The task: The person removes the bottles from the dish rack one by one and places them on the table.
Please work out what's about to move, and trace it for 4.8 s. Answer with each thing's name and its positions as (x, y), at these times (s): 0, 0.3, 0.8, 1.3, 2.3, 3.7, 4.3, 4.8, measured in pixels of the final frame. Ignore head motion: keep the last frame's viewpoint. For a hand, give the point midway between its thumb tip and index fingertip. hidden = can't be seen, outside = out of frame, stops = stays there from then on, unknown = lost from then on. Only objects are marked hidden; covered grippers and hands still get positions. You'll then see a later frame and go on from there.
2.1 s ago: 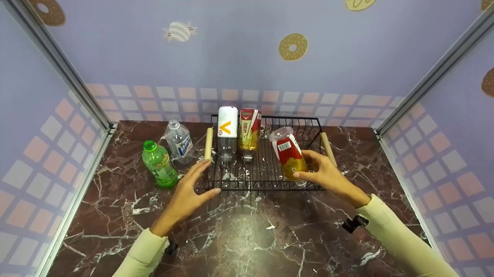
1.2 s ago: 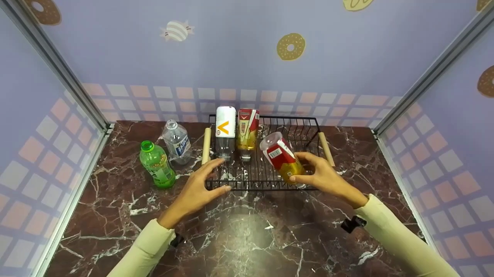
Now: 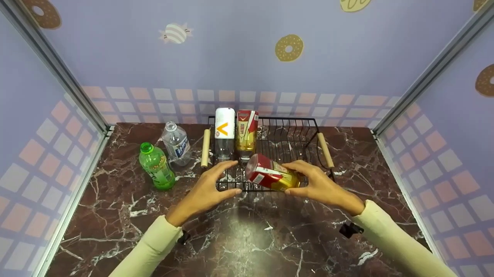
red and gold label bottle: (272, 174) (271, 178) (268, 182) (267, 184) (262, 191) (255, 195) (249, 195) (237, 193)
left hand: (236, 173) (239, 173) (244, 175) (245, 177) (249, 189) (254, 195) (245, 196) (232, 194)
right hand: (280, 176) (279, 179) (276, 182) (275, 184) (271, 187) (267, 189) (269, 185) (269, 185)

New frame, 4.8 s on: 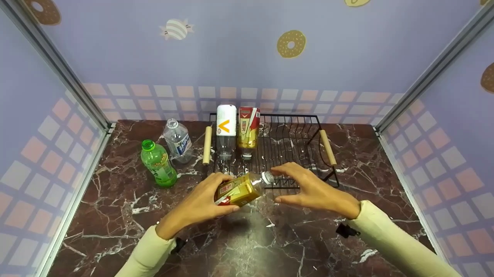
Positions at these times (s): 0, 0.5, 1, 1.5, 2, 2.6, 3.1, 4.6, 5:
red and gold label bottle: (239, 191) (225, 184) (209, 179) (191, 175) (182, 175) (185, 171) (188, 165) (188, 160) (188, 160)
left hand: (234, 191) (222, 186) (206, 181) (187, 176) (181, 173) (183, 169) (187, 163) (186, 161) (187, 171)
right hand: (271, 182) (272, 182) (273, 182) (273, 180) (277, 172) (278, 173) stops

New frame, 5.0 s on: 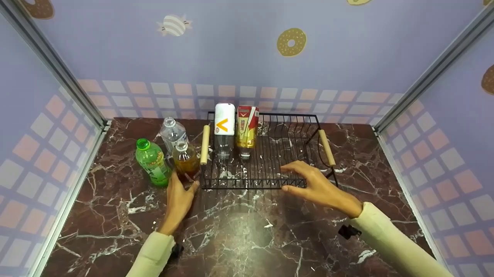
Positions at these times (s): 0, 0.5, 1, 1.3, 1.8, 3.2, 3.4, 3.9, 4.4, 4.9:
left hand: (184, 171) (187, 174) (202, 169) (206, 169) (210, 167) stops
right hand: (279, 176) (277, 176) (279, 175) (279, 172) (280, 161) (270, 147) (267, 145) (265, 140) (259, 136) (256, 132)

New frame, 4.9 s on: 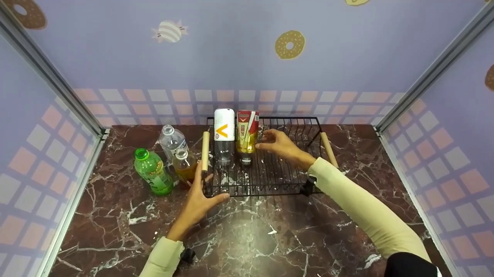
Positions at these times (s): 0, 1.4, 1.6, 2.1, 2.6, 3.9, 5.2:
red and gold label bottle: (247, 135) (249, 134) (251, 132) (255, 136) (266, 143) (277, 152) (271, 162)
right hand: (257, 137) (247, 138) (250, 136) (254, 140) (266, 147) (280, 157) (280, 164)

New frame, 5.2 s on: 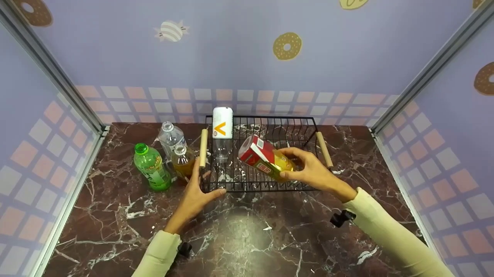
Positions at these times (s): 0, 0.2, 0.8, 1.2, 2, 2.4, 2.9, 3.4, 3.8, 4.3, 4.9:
red and gold label bottle: (267, 158) (266, 161) (266, 167) (266, 172) (266, 177) (266, 178) (264, 181) (263, 185) (261, 189) (261, 192) (261, 196)
left hand: (209, 170) (209, 169) (209, 170) (208, 172) (216, 174) (226, 177) (232, 180) (241, 180) (250, 186) (256, 191) (260, 195)
right hand: (276, 161) (276, 162) (276, 165) (277, 166) (278, 169) (278, 170) (276, 173) (275, 178) (273, 181) (271, 186) (269, 191)

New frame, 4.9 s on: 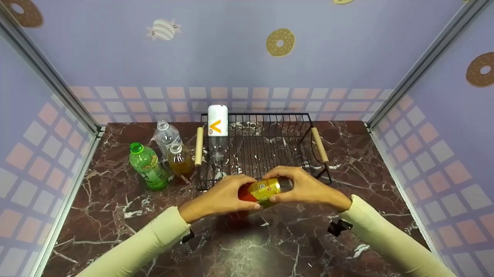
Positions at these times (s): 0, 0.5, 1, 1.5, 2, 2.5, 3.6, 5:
red and gold label bottle: (256, 192) (255, 197) (251, 200) (241, 201) (229, 201) (215, 199) (189, 198) (160, 196)
left hand: (256, 191) (257, 199) (249, 200) (236, 202) (225, 201) (212, 198) (187, 197) (158, 194)
right hand: (264, 187) (263, 191) (266, 183) (267, 177) (270, 163) (273, 160) (271, 163) (271, 165)

